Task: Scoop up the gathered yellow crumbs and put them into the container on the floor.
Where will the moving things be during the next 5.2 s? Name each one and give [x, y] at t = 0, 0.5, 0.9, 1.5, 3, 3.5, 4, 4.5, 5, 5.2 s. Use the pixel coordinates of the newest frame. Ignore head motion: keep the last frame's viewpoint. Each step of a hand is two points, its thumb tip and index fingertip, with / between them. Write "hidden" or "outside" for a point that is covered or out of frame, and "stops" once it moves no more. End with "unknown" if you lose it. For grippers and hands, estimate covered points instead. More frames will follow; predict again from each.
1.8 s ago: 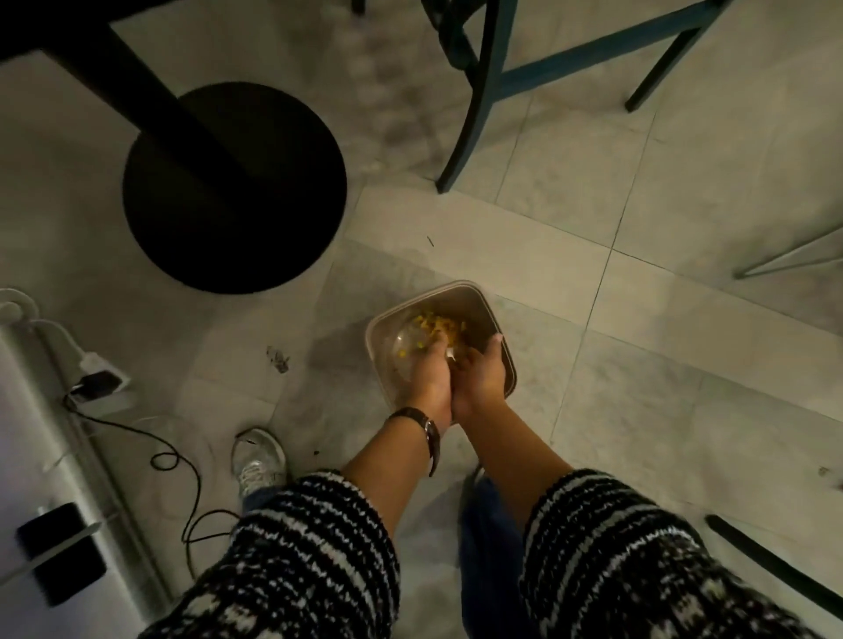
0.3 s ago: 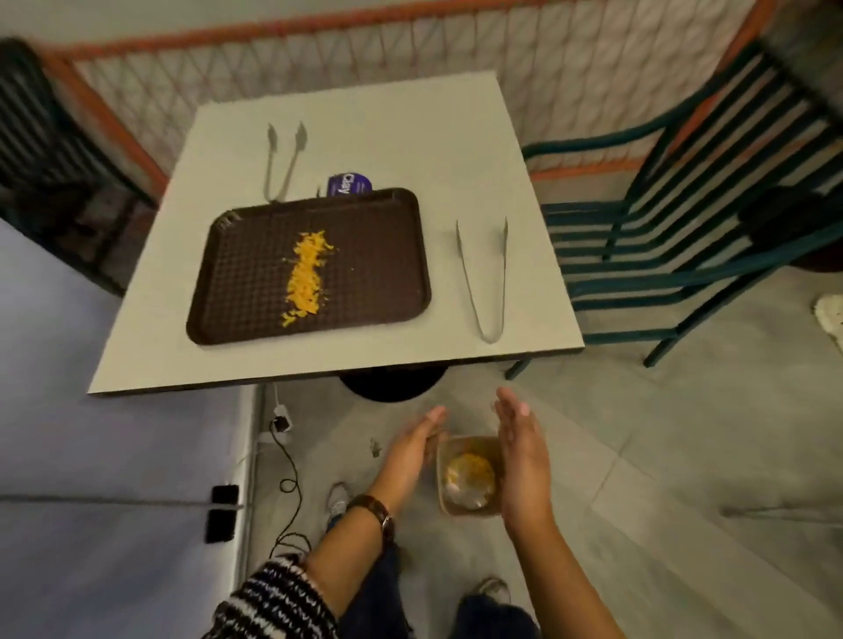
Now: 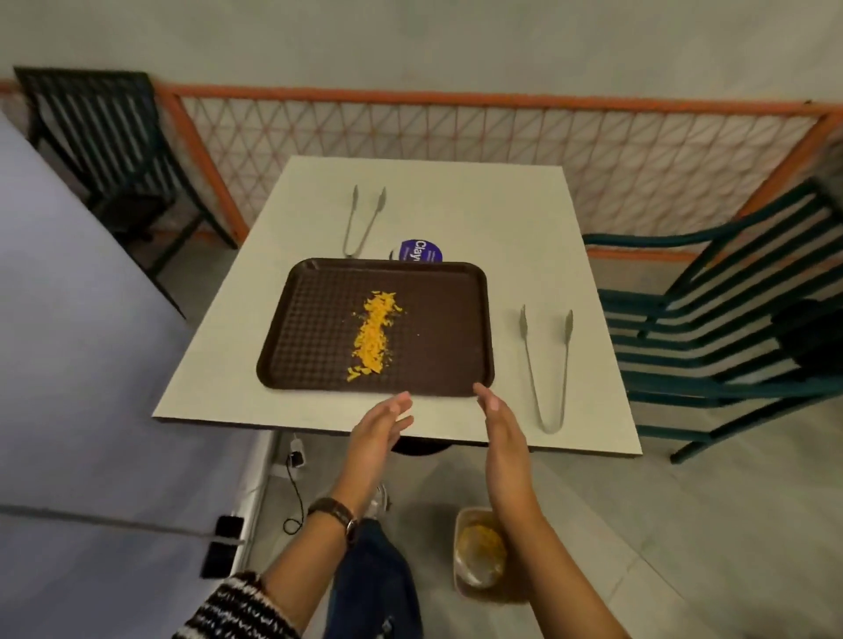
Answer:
yellow crumbs: [374, 335] [374, 335] [371, 309] [368, 297] [369, 290] [369, 271] [370, 276] [383, 298] [477, 446] [510, 534]
left hand: [398, 403]/[412, 393] [313, 314]/[323, 306] [319, 320]/[331, 313] [320, 306]/[331, 301] [361, 310]/[357, 295] [391, 299]/[383, 295] [394, 285]/[387, 284] [366, 289]/[393, 284] [452, 425]/[480, 413] [485, 511]/[508, 498]
right hand: [486, 401]/[472, 380] [349, 368]/[400, 317] [335, 367]/[361, 314] [346, 369]/[366, 318] [380, 317]/[408, 303] [376, 290]/[391, 301] [406, 282]/[388, 297] [425, 303]/[394, 297] [522, 448]/[482, 426] [539, 531]/[509, 510]

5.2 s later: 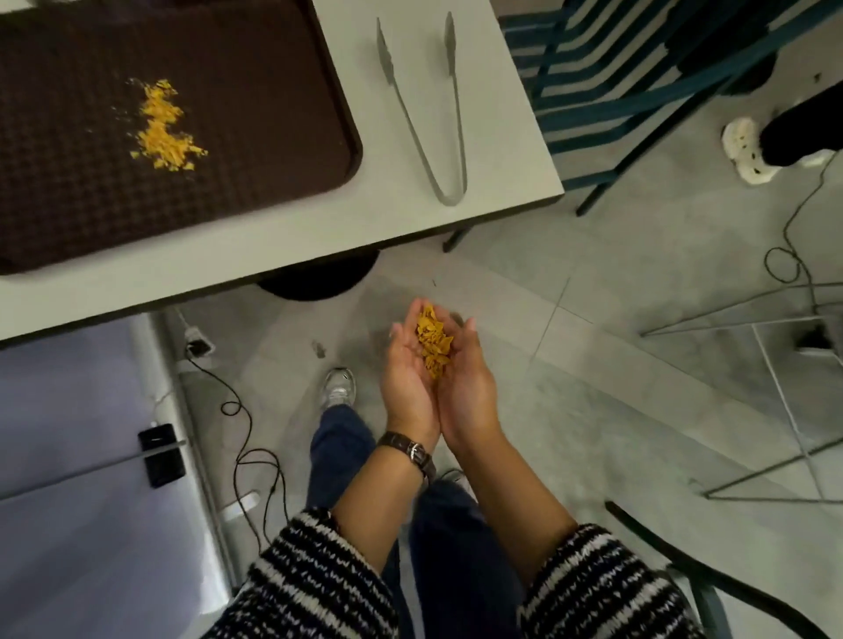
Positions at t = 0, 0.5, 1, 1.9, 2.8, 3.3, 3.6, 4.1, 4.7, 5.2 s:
yellow crumbs: [433, 340] [436, 342] [168, 132] [168, 132] [168, 132] [168, 132] [168, 132] [168, 132] [154, 113] [158, 112]
left hand: [399, 325]/[425, 301] [420, 333]/[434, 335] [412, 320]/[426, 329] [424, 358]/[428, 347] [422, 321]/[463, 305] [24, 229]/[88, 222] [35, 191]/[85, 188] [60, 134]/[75, 117] [122, 153]/[84, 108] [162, 135]/[96, 64]
right hand: [468, 323]/[430, 313] [450, 340]/[439, 342] [433, 336]/[424, 336] [436, 320]/[437, 301] [465, 357]/[487, 329] [171, 273]/[215, 211] [161, 208]/[214, 130] [144, 169]/[153, 64] [131, 133]/[138, 37] [163, 141]/[186, 56]

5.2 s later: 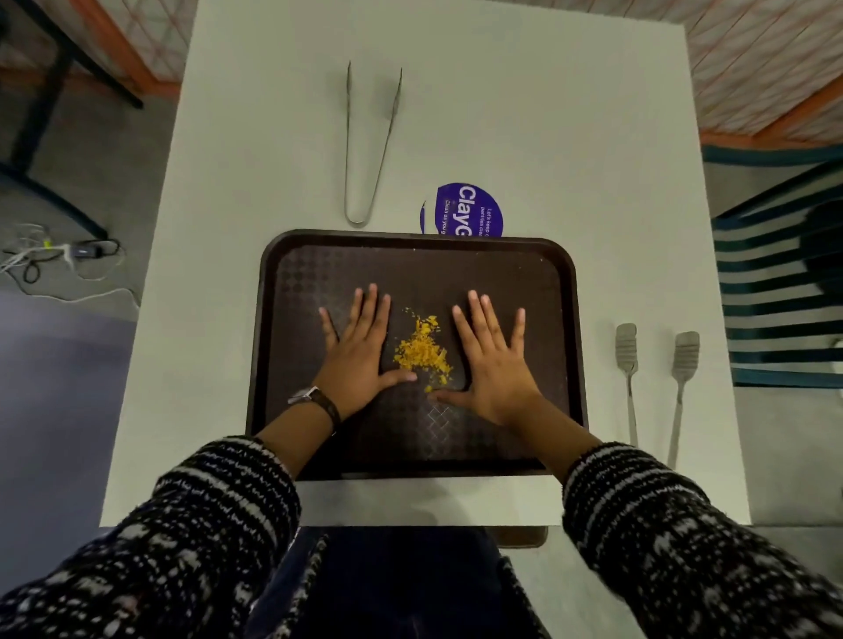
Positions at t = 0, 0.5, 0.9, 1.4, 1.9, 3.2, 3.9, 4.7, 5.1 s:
yellow crumbs: [421, 350] [421, 350] [421, 348] [414, 349] [436, 364] [432, 385] [565, 616] [525, 517] [525, 517]
left hand: [419, 371]/[383, 291] [406, 395]/[368, 346] [414, 384]/[393, 334] [416, 361]/[396, 297] [443, 379]/[436, 322] [433, 379]/[446, 370] [573, 621]/[573, 598] [523, 516]/[532, 523] [538, 521]/[538, 514]
right hand: [425, 388]/[459, 306] [435, 402]/[473, 358] [425, 372]/[450, 333] [406, 356]/[411, 318] [502, 356]/[498, 330] [509, 374]/[482, 361] [650, 629]/[620, 601] [527, 539]/[527, 518] [542, 517]/[521, 506]

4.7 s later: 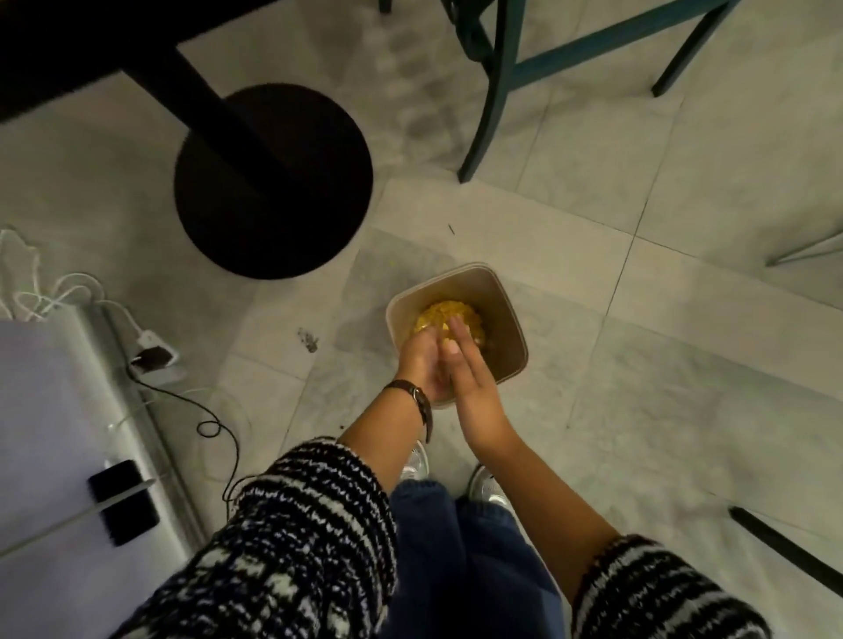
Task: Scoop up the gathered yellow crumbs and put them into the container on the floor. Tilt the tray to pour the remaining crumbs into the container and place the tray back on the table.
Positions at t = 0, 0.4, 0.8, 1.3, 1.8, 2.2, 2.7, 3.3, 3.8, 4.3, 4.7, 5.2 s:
left hand: [445, 321]/[469, 327] [475, 319]/[482, 314] [450, 267]/[461, 251] [428, 289]/[445, 276] [467, 380]/[526, 377] unknown
right hand: [447, 346]/[447, 320] [482, 312]/[457, 319] [469, 339]/[472, 339] [448, 346]/[458, 328] [494, 437]/[508, 371] unknown

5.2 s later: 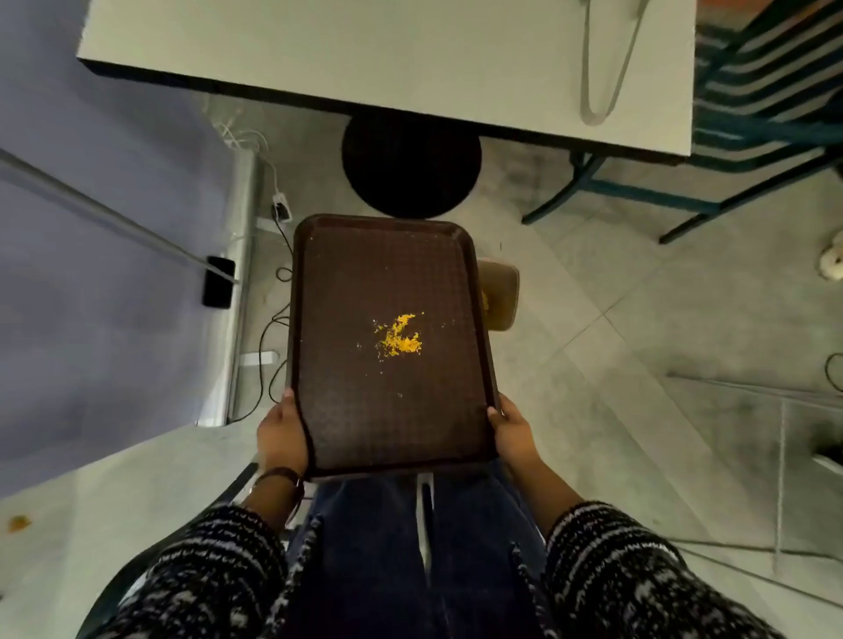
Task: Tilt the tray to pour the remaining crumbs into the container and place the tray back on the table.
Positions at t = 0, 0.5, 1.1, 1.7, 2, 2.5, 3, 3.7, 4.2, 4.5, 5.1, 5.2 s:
brown plastic tray: [391, 344] [461, 361] [466, 343] [481, 329] [488, 316] [488, 318] [488, 333] [487, 326] [484, 345] [484, 352] [474, 285] [451, 263]
left hand: [284, 390]/[307, 410] [398, 372]/[403, 394] [433, 330]/[443, 347] [467, 298]/[464, 282] [485, 288]/[483, 283] [488, 290]/[480, 275] [486, 301]/[481, 304] [485, 293]/[475, 283] [469, 320]/[486, 321] [444, 327]/[453, 325] [257, 249]/[288, 245] [160, 185]/[207, 194]
right hand: [488, 410]/[481, 394] [546, 414]/[535, 396] [544, 397]/[532, 388] [561, 385]/[548, 372] [556, 373]/[551, 372] [572, 376]/[559, 363] [558, 388]/[552, 391] [545, 394]/[545, 397] [559, 410]/[551, 411] [587, 392]/[581, 408] [658, 297]/[628, 305] [641, 284]/[631, 290]

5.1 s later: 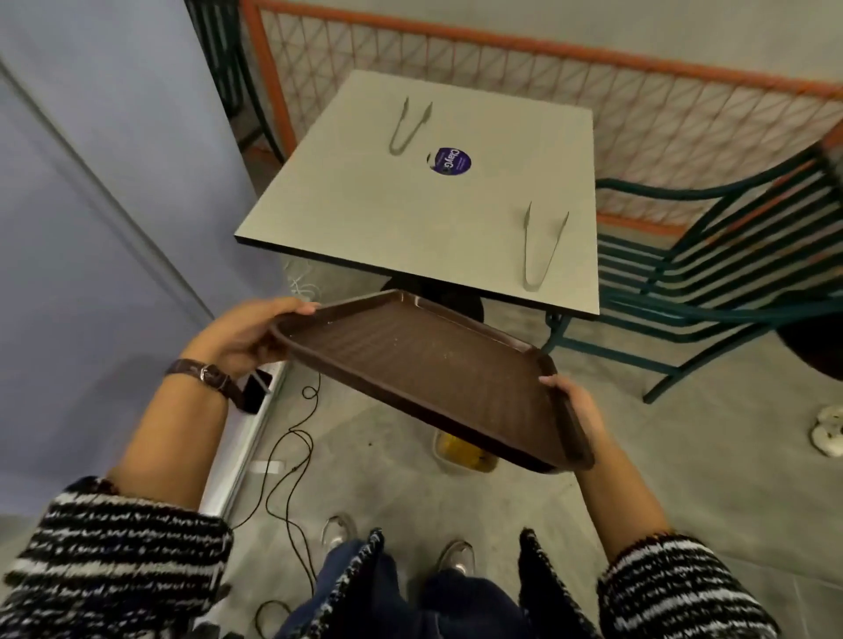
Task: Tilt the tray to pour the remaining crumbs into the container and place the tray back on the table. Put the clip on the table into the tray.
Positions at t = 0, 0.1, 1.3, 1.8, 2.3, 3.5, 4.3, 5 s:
brown plastic tray: [437, 374] [415, 354] [371, 248] [407, 205] [418, 206] [404, 123] [407, 111] [407, 107]
thin metal tongs: [408, 128] [408, 128] [408, 128] [408, 128] [408, 128] [370, 103] [390, 97] [392, 90]
left hand: [314, 307]/[326, 310] [283, 279]/[300, 284] [280, 279]/[277, 267] [320, 224]/[313, 218] [386, 147]/[388, 142] [358, 129]/[359, 130] [377, 127]/[381, 126] [410, 146]/[414, 147]
right hand: [538, 376]/[527, 384] [522, 363]/[517, 367] [464, 300]/[479, 301] [488, 275]/[493, 272] [494, 256]/[498, 256] [470, 181]/[473, 182] [470, 159]/[480, 163] [508, 202]/[523, 196]

